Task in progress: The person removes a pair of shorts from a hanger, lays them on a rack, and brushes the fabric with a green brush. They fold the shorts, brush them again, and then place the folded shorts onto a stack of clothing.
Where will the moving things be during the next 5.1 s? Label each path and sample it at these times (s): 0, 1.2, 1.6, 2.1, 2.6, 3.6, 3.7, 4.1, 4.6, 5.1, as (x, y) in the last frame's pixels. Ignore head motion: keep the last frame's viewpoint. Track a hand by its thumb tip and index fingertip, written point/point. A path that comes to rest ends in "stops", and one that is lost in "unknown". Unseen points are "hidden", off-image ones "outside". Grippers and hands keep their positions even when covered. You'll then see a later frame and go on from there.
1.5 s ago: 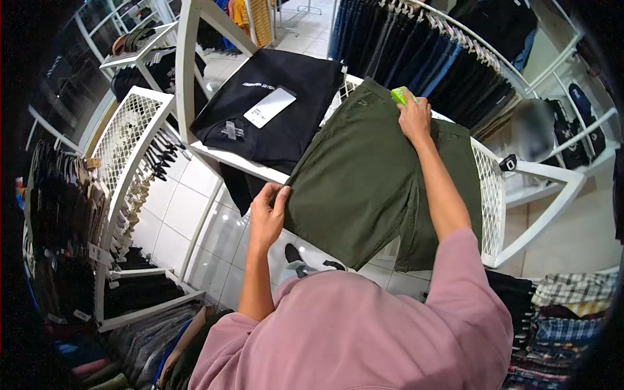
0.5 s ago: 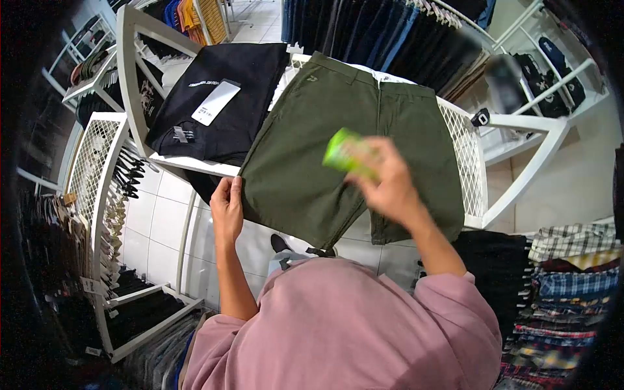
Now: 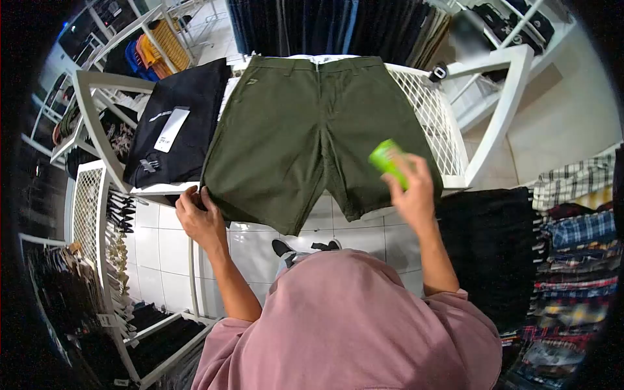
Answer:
olive green shorts: (320, 135) (342, 136) (339, 133) (278, 145) (253, 143) (280, 124) (296, 134) (302, 135) (297, 132) (289, 132)
bright green brush: (390, 162) (443, 142) (443, 142) (443, 142) (443, 142) (443, 142) (443, 142) (439, 137) (326, 128) (325, 80)
left hand: (203, 188)/(197, 190) (418, 225)/(423, 207) (391, 201)/(406, 176) (252, 190)/(249, 154) (198, 203)/(188, 203) (214, 196)/(224, 193) (234, 190)/(243, 192) (233, 189)/(237, 192) (236, 187)/(232, 178) (245, 187)/(231, 172)
right hand: (387, 178)/(394, 152) (434, 191)/(440, 185) (445, 138)/(431, 131) (319, 44)/(322, 46) (286, 81)/(316, 67) (336, 25)/(345, 29) (346, 56)/(359, 59) (434, 150)/(449, 129) (328, 146)/(328, 121) (327, 94)/(329, 75)

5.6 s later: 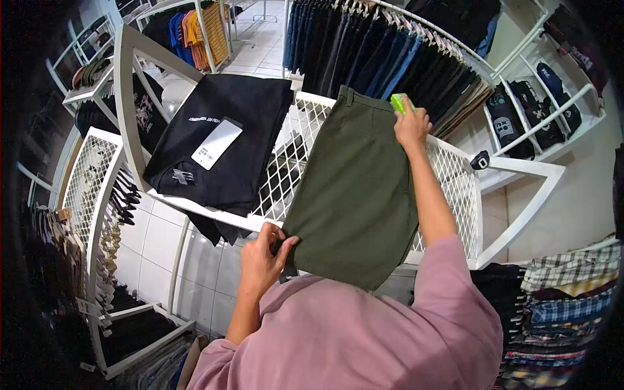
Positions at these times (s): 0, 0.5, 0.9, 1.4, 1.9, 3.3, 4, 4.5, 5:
olive green shorts: (356, 190) (353, 195) (350, 196) (357, 193) (362, 198) (374, 138) (371, 138) (384, 105) (386, 202)
bright green brush: (401, 104) (371, 102) (332, 160) (362, 227) (423, 225) (447, 231) (447, 231) (447, 231) (443, 226)
left hand: (294, 239)/(277, 234) (293, 241)/(276, 239) (292, 240)/(278, 240) (292, 238)/(276, 238) (294, 241)/(278, 241) (348, 133)/(314, 125) (349, 128)/(329, 116) (315, 95)/(322, 97) (348, 204)/(345, 176)
right hand: (397, 110)/(404, 92) (371, 114)/(371, 94) (334, 181)/(327, 155) (364, 242)/(368, 212) (418, 236)/(432, 218) (407, 153)/(422, 157) (395, 151)/(411, 152) (430, 145)/(437, 140) (437, 227)/(458, 214)

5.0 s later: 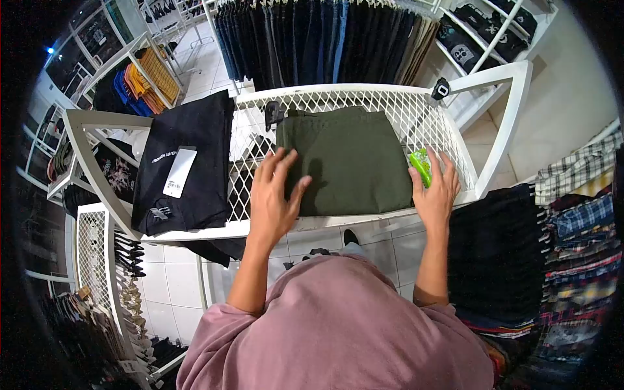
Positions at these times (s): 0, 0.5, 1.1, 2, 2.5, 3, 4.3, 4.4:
olive green shorts: (343, 163) (337, 163) (337, 166) (341, 161) (346, 163) (347, 163) (362, 97) (383, 92)
bright green brush: (422, 167) (364, 164) (346, 116) (345, 177) (423, 176) (389, 121) (462, 180) (469, 187)
left hand: (306, 179)/(292, 153) (303, 200)/(295, 171) (306, 199)/(297, 169) (308, 202)/(296, 174) (304, 200)/(296, 172) (303, 196)/(294, 170) (278, 95)/(276, 81) (284, 80)/(273, 61)
right hand: (413, 169)/(431, 149) (367, 183)/(371, 154) (345, 133)/(347, 105) (350, 193)/(351, 160) (420, 186)/(434, 166) (384, 136)/(395, 114) (436, 86)/(436, 74) (468, 79)/(474, 67)

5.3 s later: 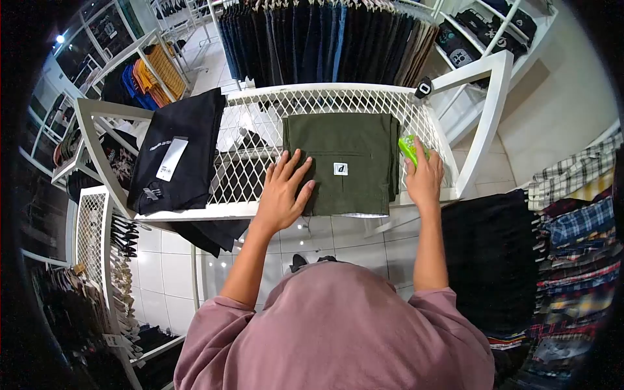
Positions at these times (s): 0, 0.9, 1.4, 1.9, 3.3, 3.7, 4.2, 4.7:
olive green shorts: (341, 162) (338, 162) (342, 161) (341, 162) (340, 193) (328, 203) (156, 265) (78, 336)
bright green brush: (411, 150) (377, 115) (368, 183) (419, 155) (427, 160) (427, 160) (427, 160) hidden
left hand: (311, 185)/(308, 160) (309, 185)/(300, 155) (309, 184)/(303, 155) (308, 184)/(302, 155) (308, 216)/(285, 195) (305, 229)/(302, 220) (161, 307)/(158, 292) (95, 363)/(92, 357)
right hand: (408, 160)/(418, 138) (373, 125)/(380, 104) (371, 199)/(371, 170) (416, 164)/(427, 145) (379, 225)/(395, 204) (376, 223)/(379, 203) (205, 272)/(201, 237) (91, 316)/(75, 293)

